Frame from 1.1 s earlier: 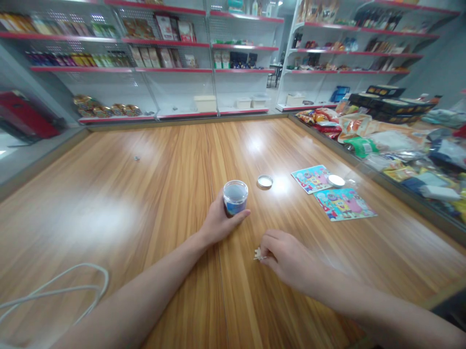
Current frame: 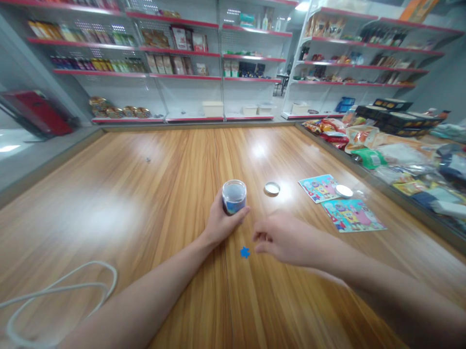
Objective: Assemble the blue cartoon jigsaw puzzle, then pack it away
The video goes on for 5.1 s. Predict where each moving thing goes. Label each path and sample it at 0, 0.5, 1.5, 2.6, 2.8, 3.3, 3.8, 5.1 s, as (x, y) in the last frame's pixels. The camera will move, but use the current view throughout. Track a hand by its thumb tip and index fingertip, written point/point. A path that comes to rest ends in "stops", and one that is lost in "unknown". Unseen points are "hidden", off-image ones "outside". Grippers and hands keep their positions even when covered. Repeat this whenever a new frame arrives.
jar with blue cartoon label: (234, 198) (237, 203) (246, 213) (256, 176) (270, 161) (279, 156) (286, 158) (286, 158)
round silver jar lid: (272, 189) (272, 189) (249, 199) (258, 165) (272, 150) (282, 144) (290, 145) (290, 145)
blue puzzle piece: (245, 252) (235, 260) hidden hidden hidden hidden hidden hidden
clear plastic jar: (359, 193) (359, 193) (359, 193) (411, 177) (420, 174) (324, 248) (316, 248) (242, 190)
SpongeBob jigsaw puzzle: (352, 215) (352, 215) (352, 215) (352, 215) (352, 215) (352, 215) (327, 223) (275, 251)
left hand: (248, 208)/(238, 195) (250, 212)/(241, 194) (258, 229)/(255, 207) (263, 191)/(254, 185) (271, 174)/(265, 169) (274, 164)/(270, 160) (315, 266)/(303, 230) (276, 276)/(274, 231)
right hand: (255, 246)/(255, 249) (246, 254)/(242, 263) (254, 207)/(262, 202) unknown

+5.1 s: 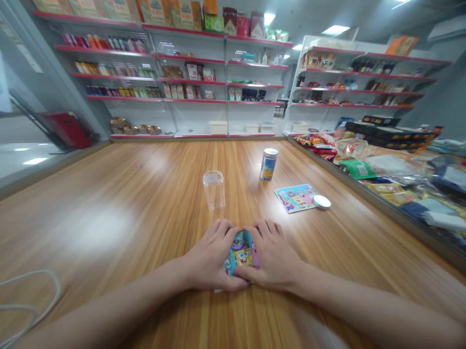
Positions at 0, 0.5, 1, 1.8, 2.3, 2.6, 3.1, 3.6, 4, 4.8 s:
SpongeBob jigsaw puzzle: (242, 255) (245, 263) (244, 266) (243, 271) (241, 271) (237, 262) (235, 263) (243, 265) (238, 261) (221, 265)
left hand: (243, 286)/(247, 236) (245, 285)/(253, 239) (252, 279)/(255, 226) (242, 275)/(242, 262) (227, 308)/(249, 238) (246, 284)/(245, 255) (242, 273)/(246, 235) (245, 274)/(246, 263) (239, 242)/(238, 248) (223, 248)/(229, 242)
right hand: (237, 270)/(245, 236) (245, 244)/(249, 242) (249, 240)/(246, 241) (235, 265)/(249, 261) (259, 316)/(243, 238) (238, 270)/(241, 254) (247, 265)/(242, 243) (254, 271)/(257, 263) (249, 252)/(247, 251) (227, 303)/(228, 274)

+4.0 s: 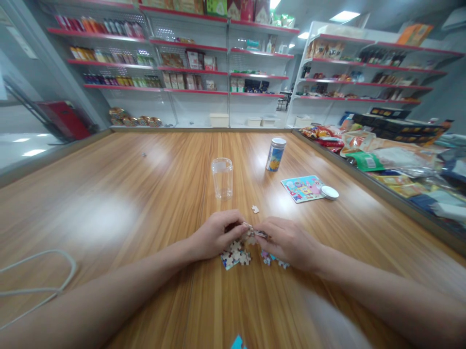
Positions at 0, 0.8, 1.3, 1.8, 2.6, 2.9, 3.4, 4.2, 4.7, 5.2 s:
clear plastic jar: (223, 177) (223, 177) (223, 177) (223, 177) (223, 177) (223, 177) (223, 177) (223, 177) (241, 194) (246, 209)
SpongeBob jigsaw puzzle: (249, 246) (232, 249) (236, 249) (256, 252) stops
SpongeBob picture sheet: (304, 188) (304, 188) (304, 188) (303, 187) (285, 203) (285, 200) (263, 202) (276, 207) (286, 196) (292, 200)
left hand: (248, 229)/(246, 234) (233, 234)/(239, 228) (234, 255)/(238, 247) (239, 248)/(245, 233) (217, 193)/(205, 179) (228, 206)/(225, 194) (233, 195)/(241, 199) (225, 192)/(207, 167) (238, 212)/(242, 186) (237, 220)/(255, 190)
right hand: (258, 238)/(256, 237) (238, 286)/(237, 259) (246, 263)/(242, 256) (282, 198)/(285, 184) (290, 203)/(299, 182) (297, 180)/(296, 183) (294, 200)/(286, 202) (287, 212)/(288, 210) (295, 201)/(304, 170) (300, 200)/(299, 193)

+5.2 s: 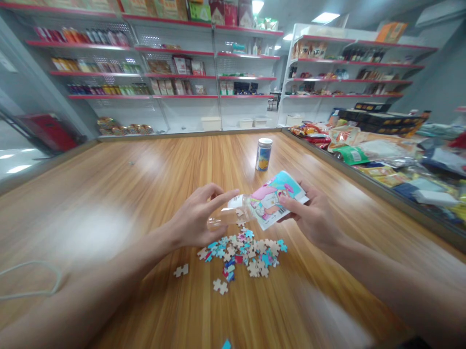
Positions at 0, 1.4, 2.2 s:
clear plastic jar: (229, 211) (210, 188) (210, 188)
SpongeBob picture sheet: (276, 199) (255, 217) (261, 212)
left hand: (225, 223)/(240, 192) (235, 229)/(243, 225) (244, 229)/(240, 231)
right hand: (282, 198)/(282, 191) (264, 220)/(253, 227) (268, 231)/(282, 200)

